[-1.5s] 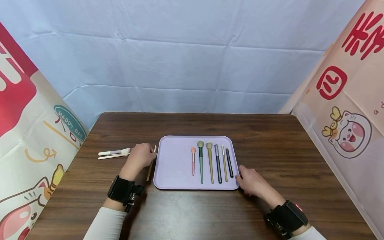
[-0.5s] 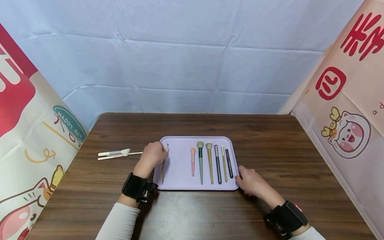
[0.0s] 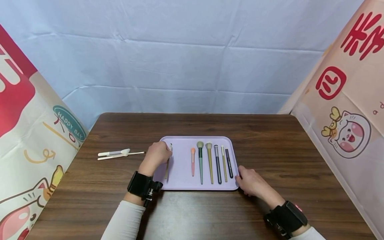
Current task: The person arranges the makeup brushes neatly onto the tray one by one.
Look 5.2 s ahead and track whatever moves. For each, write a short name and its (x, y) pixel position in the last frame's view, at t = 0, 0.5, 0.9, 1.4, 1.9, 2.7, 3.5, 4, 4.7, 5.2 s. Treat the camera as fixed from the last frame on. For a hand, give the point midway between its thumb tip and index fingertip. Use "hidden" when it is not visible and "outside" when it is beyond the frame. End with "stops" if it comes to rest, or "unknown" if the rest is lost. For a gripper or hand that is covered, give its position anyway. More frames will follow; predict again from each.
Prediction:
thin gold-handled makeup brush: (169, 163) (175, 163) (179, 164) (182, 163) (184, 163) stops
left hand: (171, 155) (177, 156) (181, 156) (185, 157) (188, 157) (190, 157) (190, 156) (187, 151) (177, 152) (164, 154)

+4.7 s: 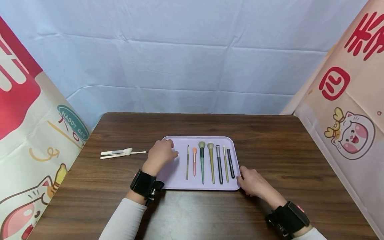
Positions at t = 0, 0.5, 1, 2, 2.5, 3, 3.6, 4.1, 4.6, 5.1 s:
left hand: (179, 151) (166, 153) (155, 155) (136, 158) (128, 159) (126, 158) (125, 158) (123, 158) (125, 159) (126, 160)

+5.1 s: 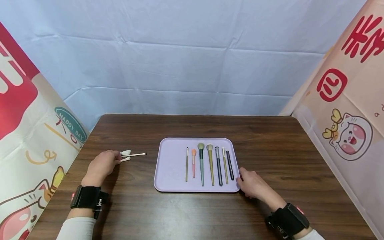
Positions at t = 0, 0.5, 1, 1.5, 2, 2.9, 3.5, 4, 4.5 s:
short white makeup brush: (118, 161) (120, 161) (123, 160) (128, 160) (133, 159) (141, 161) (150, 160) (157, 160) (162, 161)
left hand: (124, 162) (126, 161) (130, 160) (134, 159) (138, 158) (148, 158) (156, 158) (161, 156) (168, 156)

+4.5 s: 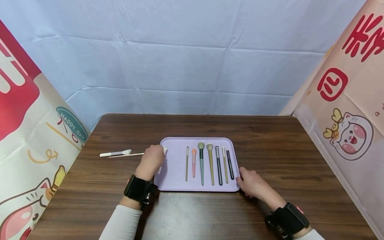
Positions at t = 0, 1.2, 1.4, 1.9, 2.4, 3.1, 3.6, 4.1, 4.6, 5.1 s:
short white makeup brush: (162, 161) (174, 161) (176, 161) (179, 162) stops
left hand: (168, 155) (179, 157) (180, 157) (182, 157) (184, 157) (184, 158) (182, 157) (172, 151) (158, 154) (142, 157)

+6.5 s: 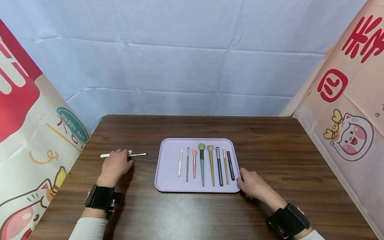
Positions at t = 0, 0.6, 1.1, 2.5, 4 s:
long thin white makeup brush with dark tip: (128, 156) (129, 158) (132, 161) (138, 162) (157, 161)
left hand: (134, 158) (135, 160) (136, 161) (142, 162) (161, 160)

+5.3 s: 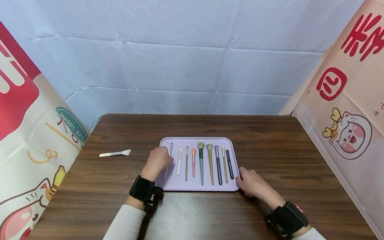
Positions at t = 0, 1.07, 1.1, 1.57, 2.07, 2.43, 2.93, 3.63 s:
left hand: (173, 160) (176, 161) (176, 161) (176, 162) (177, 162) (177, 162) (176, 158) (163, 151)

